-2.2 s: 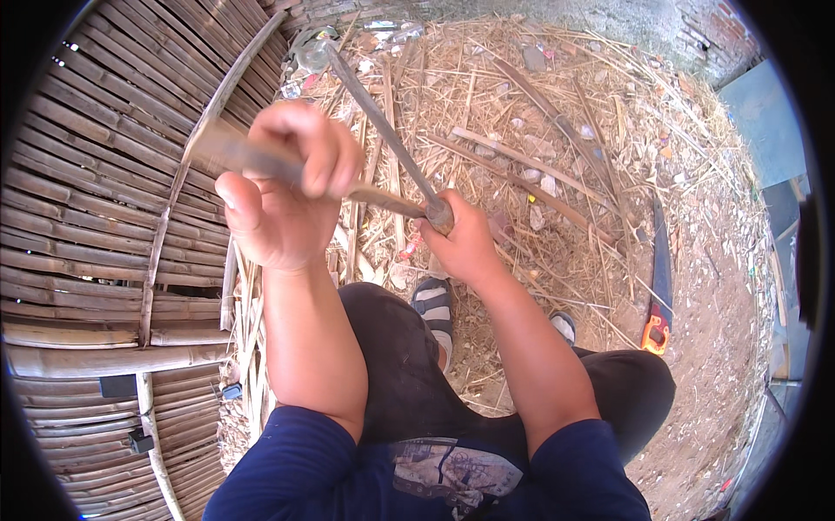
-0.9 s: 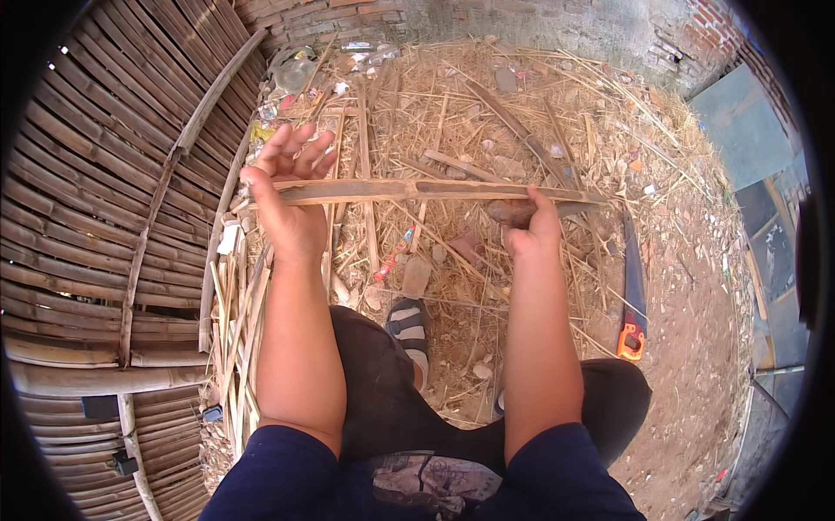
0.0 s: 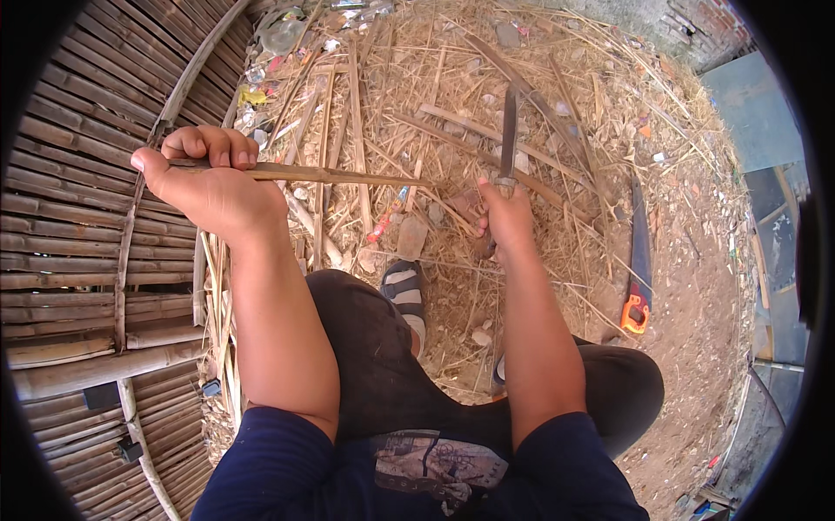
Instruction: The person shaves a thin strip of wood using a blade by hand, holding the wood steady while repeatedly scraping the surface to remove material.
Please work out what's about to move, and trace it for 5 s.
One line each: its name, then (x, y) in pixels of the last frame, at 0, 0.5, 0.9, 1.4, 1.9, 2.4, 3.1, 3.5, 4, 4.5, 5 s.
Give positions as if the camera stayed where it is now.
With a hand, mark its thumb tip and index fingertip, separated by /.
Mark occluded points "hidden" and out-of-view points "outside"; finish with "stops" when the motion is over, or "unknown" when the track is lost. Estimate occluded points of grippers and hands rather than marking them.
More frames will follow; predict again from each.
machete: (508, 154) (371, 191) (347, 186) (399, 194) (410, 197) (423, 203) (421, 199) (327, 215) (422, 208) (423, 204) (414, 211)
left hand: (130, 164)/(192, 152) (141, 159)/(188, 164) (144, 154)/(189, 159) (142, 155)/(185, 162) (140, 163)/(179, 166) (142, 160)/(183, 165) (139, 166)/(178, 169) (140, 162)/(184, 164) (140, 161)/(183, 163) (139, 161)/(185, 160) (125, 163)/(170, 165)
right hand: (480, 181)/(487, 192) (407, 247)/(418, 229) (392, 251)/(400, 230) (418, 250)/(429, 237) (421, 252)/(432, 242) (428, 250)/(435, 240) (432, 252)/(442, 244) (386, 254)/(395, 238) (417, 258)/(431, 254) (405, 251)/(417, 252) (402, 260)/(415, 259)

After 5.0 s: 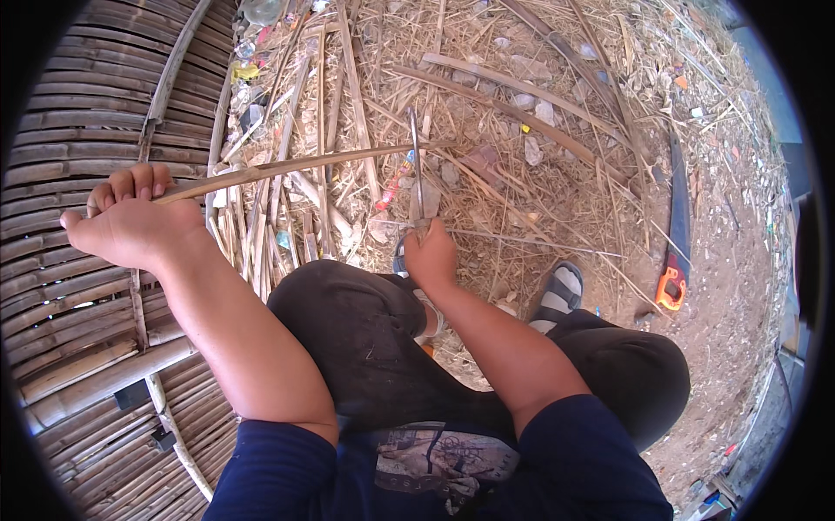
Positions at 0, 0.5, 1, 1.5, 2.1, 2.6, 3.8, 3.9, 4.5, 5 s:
machete: (419, 176) (431, 169) (335, 176) (415, 183) (443, 177) (436, 174) (260, 180) (263, 175) (369, 167) (415, 177)
left hand: (71, 220)/(108, 208) (88, 211)/(124, 205) (86, 216)/(124, 205) (88, 210)/(126, 203) (90, 210)/(128, 202) (91, 211)/(127, 203) (84, 193)/(125, 191) stops
right hand: (408, 233)/(425, 230) (443, 228)/(456, 217) (391, 231)/(402, 215) (406, 223)/(417, 211) (440, 223)/(452, 215) (437, 229)/(449, 216) (339, 235)/(344, 209) (337, 236)/(342, 209) (398, 223)/(407, 205) (413, 220)/(425, 208)

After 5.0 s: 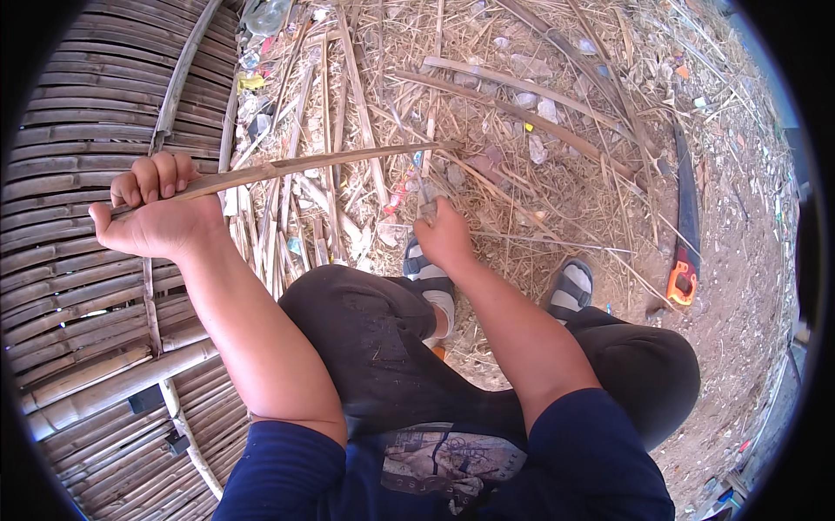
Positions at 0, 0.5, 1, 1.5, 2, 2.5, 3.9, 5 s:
thin bamboo strip: (280, 168) (277, 169) (277, 169) (277, 169) (303, 162) (301, 160) (323, 169) (373, 185)
machete: (420, 180) (442, 175) (429, 177) (431, 165) (347, 149) (402, 153) (451, 183) (487, 220)
right hand: (419, 223)/(432, 211) (446, 223)/(458, 211) (431, 219)/(442, 205) (440, 217)/(451, 208) (399, 212)/(405, 190) (419, 215)/(429, 198) (453, 219)/(463, 207) (477, 261)/(480, 264)

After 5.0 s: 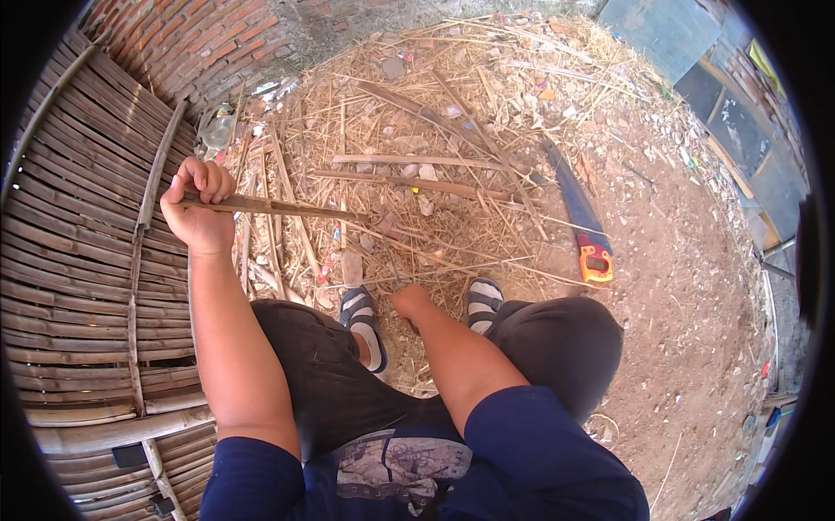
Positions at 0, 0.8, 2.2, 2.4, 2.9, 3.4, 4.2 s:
thin bamboo strip: (274, 207) (275, 206) (231, 222) stops
machete: (394, 267) (397, 265) (407, 261) (388, 242) (352, 228) (352, 235) (332, 238)
left hand: (176, 176)/(198, 188) (175, 175)/(198, 189) (137, 224)/(162, 227) (127, 233)/(159, 232) (119, 253)/(158, 242) (121, 243)/(154, 242) (126, 237)/(155, 240)
right hand: (393, 299)/(399, 304) (399, 298)/(402, 308) (412, 293)/(427, 289) (387, 279)/(400, 274) (372, 262)/(379, 250) (373, 274)/(380, 263) (350, 280)/(360, 267)

